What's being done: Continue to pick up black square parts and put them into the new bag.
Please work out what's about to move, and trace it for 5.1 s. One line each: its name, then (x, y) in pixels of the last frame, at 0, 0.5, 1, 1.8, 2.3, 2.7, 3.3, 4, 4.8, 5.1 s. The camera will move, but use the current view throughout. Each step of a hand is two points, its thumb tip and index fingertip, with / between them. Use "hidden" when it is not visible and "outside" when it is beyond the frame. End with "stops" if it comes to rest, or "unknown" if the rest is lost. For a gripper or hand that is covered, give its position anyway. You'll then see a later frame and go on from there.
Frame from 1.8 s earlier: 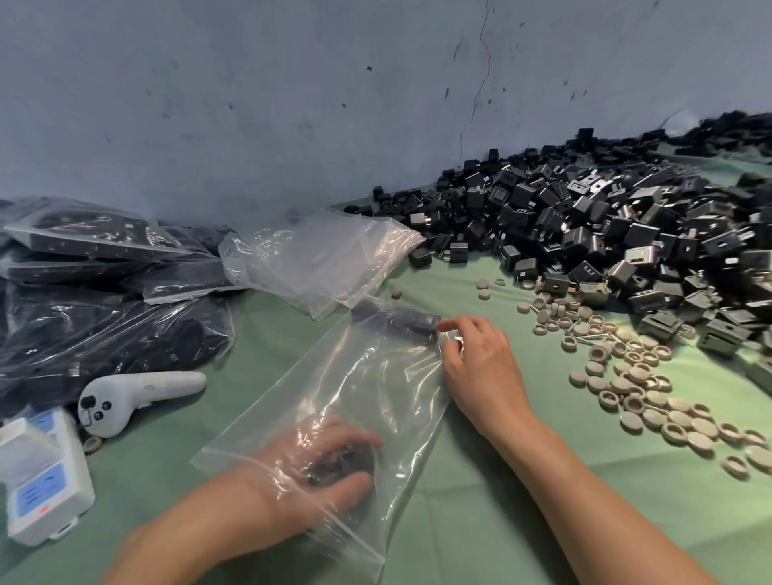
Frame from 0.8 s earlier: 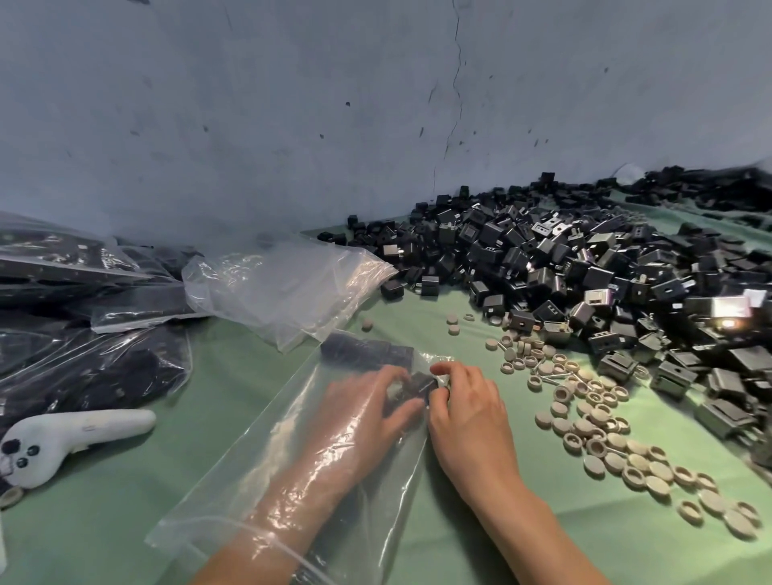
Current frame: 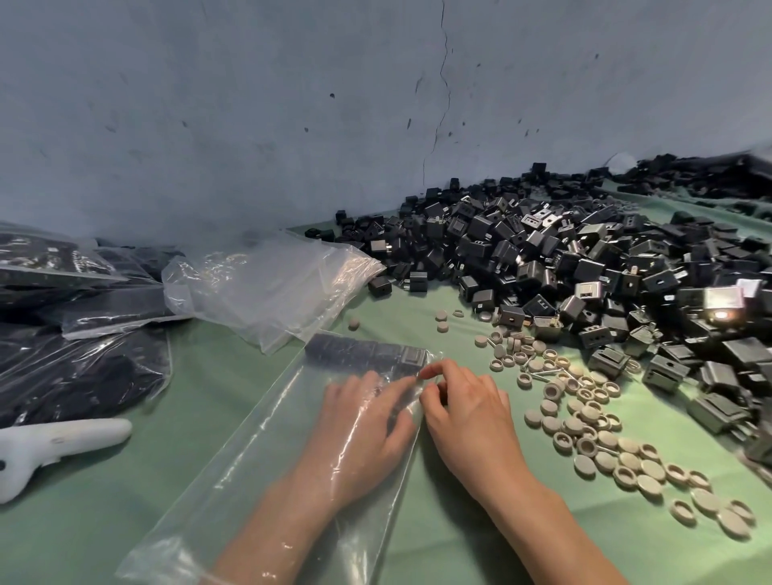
clear zip bag: (308, 464) (301, 465) (296, 411) stops
handful of black square parts: hidden hidden hidden (523, 305) (518, 300) (509, 289) (464, 347) (468, 431) (429, 420) (437, 415)
black square part: hidden hidden hidden hidden hidden hidden hidden (298, 338) outside outside
left hand: (408, 404)/(415, 372) (180, 518)/(213, 474) (495, 353)/(478, 292) (544, 321)/(530, 276) (533, 314)/(523, 286) (536, 294)/(514, 306) (469, 292)/(494, 321) (365, 322)/(342, 310) outside/(176, 574) outside
right hand: (430, 378)/(423, 371) (427, 382)/(421, 368) (520, 349)/(516, 328) (575, 329)/(571, 318) (575, 331)/(567, 320) (577, 332)/(565, 321) (526, 338)/(502, 319) (485, 397)/(477, 373) (442, 382)/(421, 358) (449, 377)/(430, 352)

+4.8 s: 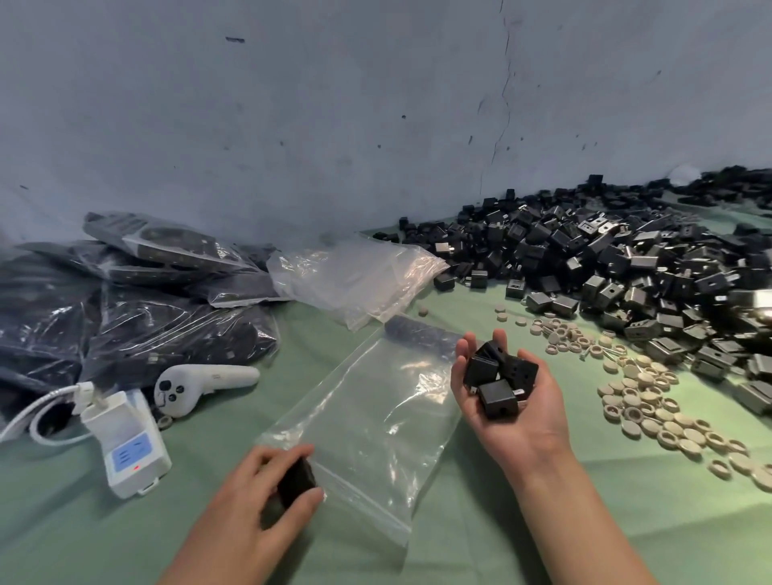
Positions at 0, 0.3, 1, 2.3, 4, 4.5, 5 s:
clear zip bag: (374, 416) (374, 416) (374, 416) (368, 398) hidden (414, 435) (404, 479)
handful of black square parts: (498, 378) (505, 374) (501, 375) (503, 373) (522, 347) (517, 347) (494, 353)
black square part: (296, 481) (298, 485) (276, 469) (369, 386) hidden hidden hidden
left hand: (330, 496)/(324, 457) (319, 509)/(329, 473) (312, 483)/(284, 451) (380, 398)/(392, 366) unknown
right hand: (510, 349)/(493, 329) (516, 346)/(501, 326) (512, 345)/(497, 326) (514, 346)/(501, 327) (531, 320)/(519, 304) (529, 319)/(513, 302) (504, 324)/(489, 311)

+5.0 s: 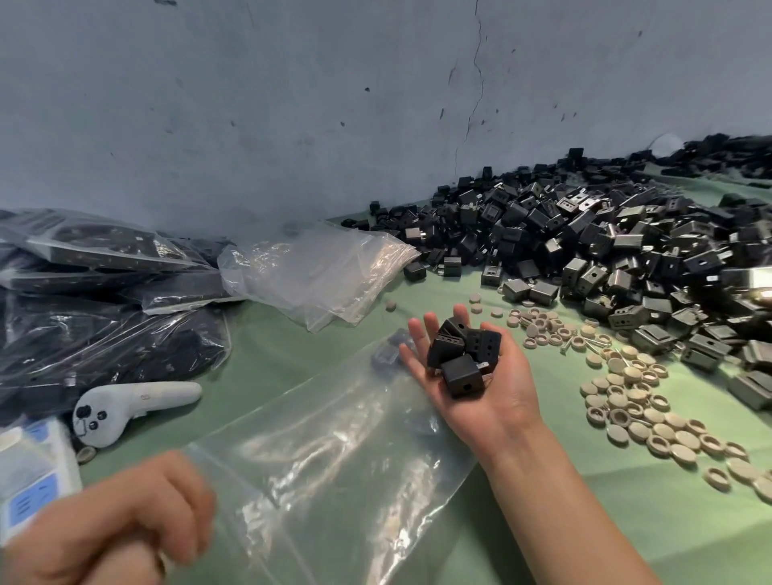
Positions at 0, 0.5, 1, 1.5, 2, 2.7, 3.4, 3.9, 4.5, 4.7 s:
clear zip bag: (344, 464) (344, 464) (344, 464) (344, 464) (349, 486) (356, 473) (316, 574) (316, 574) (343, 519) (345, 495)
handful of black square parts: (463, 356) (431, 401) (487, 435) (514, 439) (510, 416) (512, 392) (467, 451) (492, 444) (495, 429) (503, 410)
black square part: hidden (404, 389) outside (266, 583) (379, 444) hidden hidden hidden hidden hidden
black square part: hidden hidden hidden hidden hidden hidden (456, 503) (227, 584) (301, 520) (346, 479)
left hand: (203, 525)/(245, 512) (402, 399)/(414, 364) outside outside (381, 506)/(387, 428) (371, 454)/(381, 434) (496, 530)/(489, 472) (216, 536)/(240, 569) (320, 514)/(342, 493) (362, 496)/(369, 466)
right hand: (473, 321)/(457, 307) (437, 355)/(419, 340) (486, 391)/(467, 372) (521, 396)/(497, 372) (518, 375)/(494, 353) (520, 351)/(497, 335) (462, 395)/(438, 383) (474, 392)/(470, 386) (496, 384)/(480, 369) (508, 371)/(487, 356)

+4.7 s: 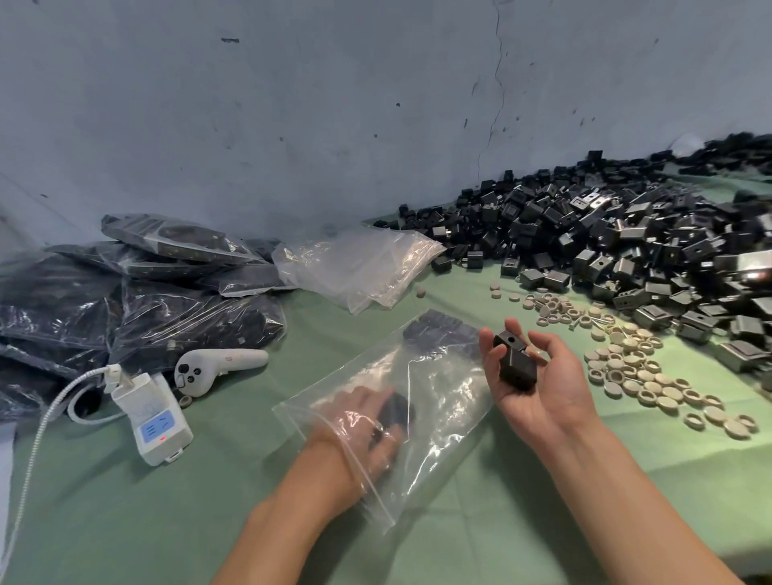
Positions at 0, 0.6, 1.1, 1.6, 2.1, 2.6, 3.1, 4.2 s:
clear zip bag: (398, 404) (403, 403) (399, 397) (421, 367) (421, 367) (390, 412) (400, 414) (413, 344)
handful of black square parts: (515, 361) (533, 334) (503, 351) (482, 376) (459, 404) (480, 365) (541, 348) (329, 423)
black square part: (392, 413) (444, 352) hidden hidden hidden hidden hidden hidden
black square part: hidden hidden (495, 314) (386, 398) (293, 479) (425, 401) (453, 366) hidden
left hand: (405, 423)/(409, 405) (452, 356)/(446, 350) (364, 418)/(383, 412) (414, 437)/(389, 372) (302, 484)/(306, 477) (430, 414)/(428, 391) (470, 382)/(457, 371) (346, 441)/(334, 402)
right hand: (519, 331)/(502, 320) (526, 314)/(519, 295) (504, 298)/(485, 315) (390, 364)/(365, 386) (448, 353)/(424, 351) (474, 351)/(476, 337) (544, 339)/(543, 325) (362, 409)/(352, 382)

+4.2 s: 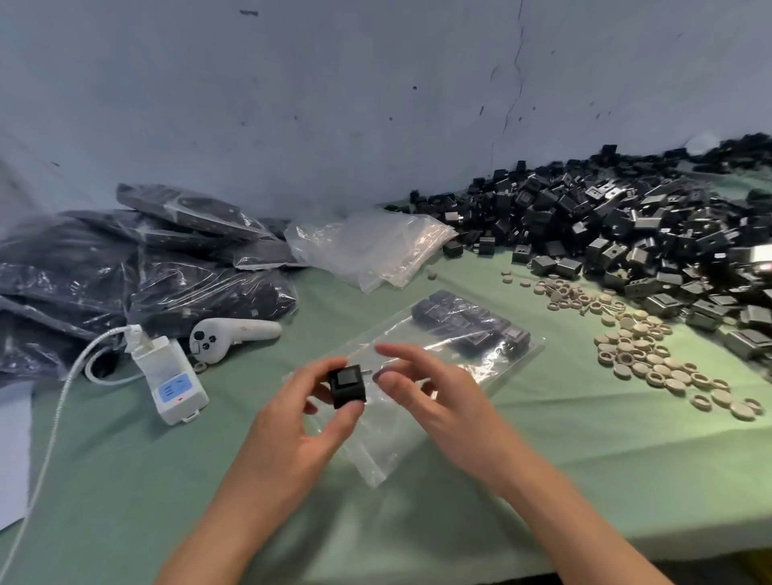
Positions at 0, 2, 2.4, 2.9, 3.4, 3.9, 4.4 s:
handful of black square parts: hidden hidden hidden (628, 264) (623, 260) (596, 247) (623, 286)
left hand: (364, 403)/(353, 366) (436, 227)/(454, 238) (601, 285)/(654, 234) (637, 287)/(638, 243) (629, 277)/(636, 239) (616, 224)/(606, 224) (602, 207)/(623, 222)
right hand: (381, 372)/(370, 349) (600, 293)/(592, 279) (612, 298)/(610, 280) (623, 296)/(621, 279) (632, 299)/(632, 283) (636, 278)/(624, 273) (654, 271)/(631, 265)

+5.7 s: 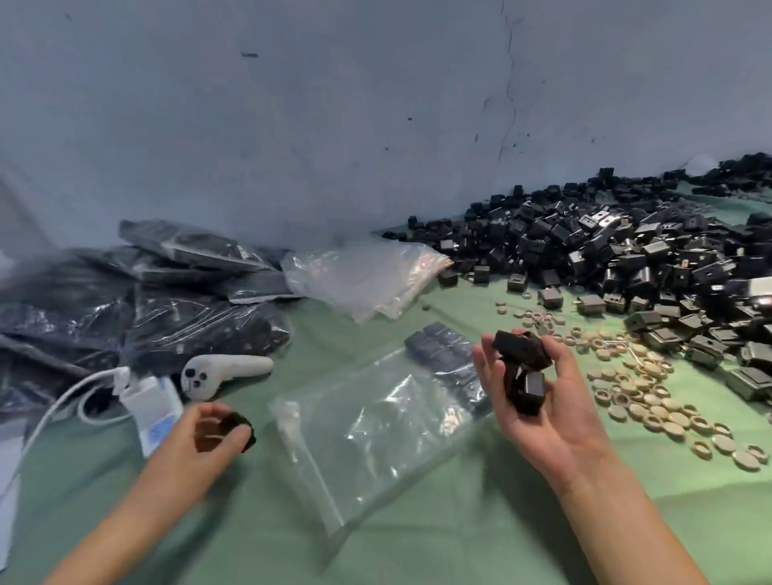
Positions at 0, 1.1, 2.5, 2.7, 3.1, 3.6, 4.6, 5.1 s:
handful of black square parts: (522, 368) (287, 439) (405, 378) (405, 380) (403, 381) (385, 386) (395, 396) (393, 407)
black square part: (236, 432) (234, 439) (316, 444) (318, 440) (318, 430) (313, 411) stops
black square part: hidden hidden hidden hidden hidden hidden (296, 473) (333, 449)
left hand: (247, 437)/(239, 421) (274, 442)/(275, 403) (318, 461)/(318, 427) (327, 461)/(324, 410) (349, 437)/(332, 424) (240, 412)/(250, 412) (293, 467)/(304, 451) (335, 465)/(318, 449)
right hand: (533, 329)/(504, 328) (268, 400)/(246, 410) (402, 340)/(384, 347) (404, 341)/(384, 350) (400, 343)/(383, 353) (383, 346)/(361, 359) (386, 365)/(375, 356) (383, 377)/(369, 370)

